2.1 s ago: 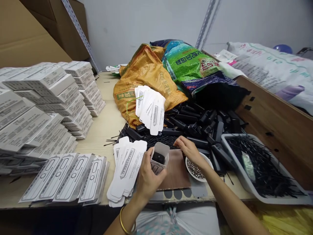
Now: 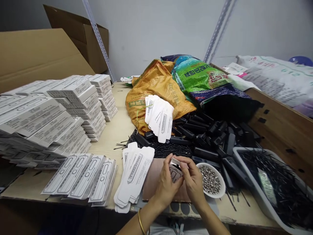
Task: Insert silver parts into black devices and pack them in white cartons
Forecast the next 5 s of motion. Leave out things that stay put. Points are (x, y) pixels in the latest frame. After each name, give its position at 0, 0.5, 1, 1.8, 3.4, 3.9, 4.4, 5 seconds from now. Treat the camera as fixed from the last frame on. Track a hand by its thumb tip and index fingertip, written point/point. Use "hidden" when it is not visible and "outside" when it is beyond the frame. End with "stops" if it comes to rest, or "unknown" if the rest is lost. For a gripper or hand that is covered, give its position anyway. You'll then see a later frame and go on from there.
white printed carton: (175, 170) (177, 170) (175, 172) (175, 177) hidden hidden hidden hidden
left hand: (182, 176)/(172, 156) (181, 175)/(174, 162) (181, 177)/(173, 163) (182, 184)/(173, 170) unknown
right hand: (181, 164)/(176, 161) (189, 164)/(179, 161) (182, 166)/(178, 165) (178, 184)/(179, 172) unknown

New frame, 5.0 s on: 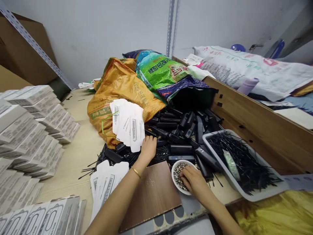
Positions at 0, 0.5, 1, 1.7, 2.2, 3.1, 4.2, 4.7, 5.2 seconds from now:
white printed carton: hidden hidden (107, 205) (107, 205) (107, 205) (105, 205) outside outside outside
black plastic device: (160, 143) (166, 144) (148, 170) (146, 178) (140, 180) (150, 158) stops
small silver part: hidden hidden (178, 173) (161, 179) (159, 184) hidden hidden hidden hidden
left hand: (153, 144)/(158, 140) (154, 144)/(163, 138) (144, 165)/(146, 162) (140, 175)/(144, 170) (134, 180)/(134, 173) (117, 199)/(108, 184) (151, 194)/(141, 177) (150, 196)/(132, 176) (154, 195)/(136, 174)
right hand: (183, 177)/(181, 178) (185, 170)/(183, 172) (181, 170)/(180, 171) (164, 180)/(162, 184) (161, 186)/(160, 182) (123, 182)/(124, 180) (154, 179)/(155, 173) (150, 184)/(148, 184) (154, 183)/(150, 182)

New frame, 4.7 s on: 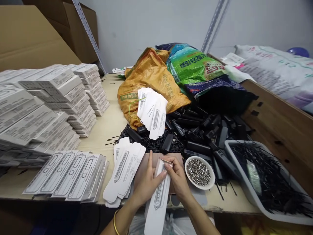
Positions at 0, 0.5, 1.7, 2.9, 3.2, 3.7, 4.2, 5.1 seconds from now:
white printed carton: (159, 193) (160, 192) (166, 160) (162, 160) (163, 154) (164, 158) (159, 154) (157, 156)
black plastic device: (167, 143) (167, 143) (177, 147) (160, 158) (161, 154) hidden hidden hidden
left hand: (165, 170)/(149, 152) (169, 171)/(153, 152) (166, 174)/(161, 148) (166, 165)/(154, 145) (165, 160)/(158, 141) (164, 163)/(161, 148) (164, 159)/(158, 148) (166, 164)/(157, 152)
right hand: (168, 161)/(164, 162) (171, 162)/(166, 161) (184, 148)/(188, 133) (171, 148)/(170, 149) (181, 137)/(180, 136) (165, 148)/(167, 142) (162, 153)/(159, 150) (163, 167)/(158, 158)

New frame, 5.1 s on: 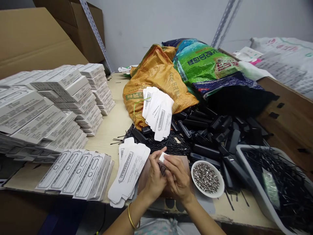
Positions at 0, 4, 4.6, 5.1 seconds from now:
white printed carton: (163, 163) hidden hidden (60, 164)
black plastic device: hidden hidden (183, 129) (162, 152)
small silver part: hidden hidden (201, 163) (183, 157)
right hand: (169, 172)/(164, 163) (204, 173)/(201, 176) (207, 162)/(204, 161) (186, 157)/(185, 158)

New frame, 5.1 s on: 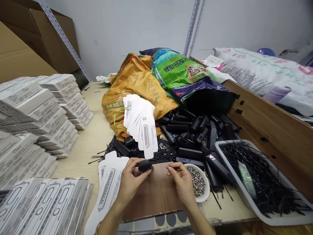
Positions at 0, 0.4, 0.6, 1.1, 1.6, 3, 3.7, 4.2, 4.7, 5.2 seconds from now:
white printed carton: (108, 191) (108, 191) (108, 191) (108, 191) (108, 191) (117, 193) (143, 211) (146, 211) (152, 212) (146, 182)
black plastic device: (145, 166) (144, 166) (144, 168) (143, 171) hidden (157, 157) (157, 157) (157, 157) (157, 157) (167, 150)
small silver part: (167, 167) (160, 173) (160, 175) (159, 177) hidden hidden hidden hidden hidden hidden
left hand: (147, 168)/(146, 160) (137, 160)/(140, 153) (139, 162)/(140, 155) (138, 164)/(138, 158) unknown
right hand: (169, 167)/(170, 167) (164, 174)/(162, 177) (165, 176)/(161, 179) (161, 177)/(160, 180) (178, 177)/(177, 178) (131, 169)/(131, 171) (147, 175)/(146, 182) (153, 168)/(153, 171) unknown

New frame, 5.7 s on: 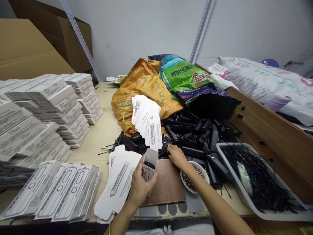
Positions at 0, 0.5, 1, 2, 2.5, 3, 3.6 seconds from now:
white printed carton: (149, 166) (156, 164) (153, 173) (150, 174) (74, 172) (57, 180) (57, 180)
left hand: (154, 171)/(146, 154) (160, 171)/(151, 151) (160, 178)/(155, 166) (159, 176)/(147, 157) (89, 168)/(76, 160) (181, 144)/(185, 138) (162, 151)/(157, 138)
right hand: (169, 153)/(167, 153) (176, 144)/(177, 143) (157, 160)/(156, 161) (155, 178)/(148, 171) (181, 166)/(177, 164) (189, 172)/(187, 175) (179, 167)/(179, 168)

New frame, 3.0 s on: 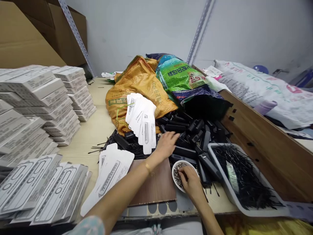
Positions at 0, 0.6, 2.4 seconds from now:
left hand: (174, 144)/(178, 138) (154, 151)/(150, 138) (153, 181)/(150, 171)
right hand: (181, 172)/(179, 174) (171, 167)/(171, 167) (136, 167)/(137, 169)

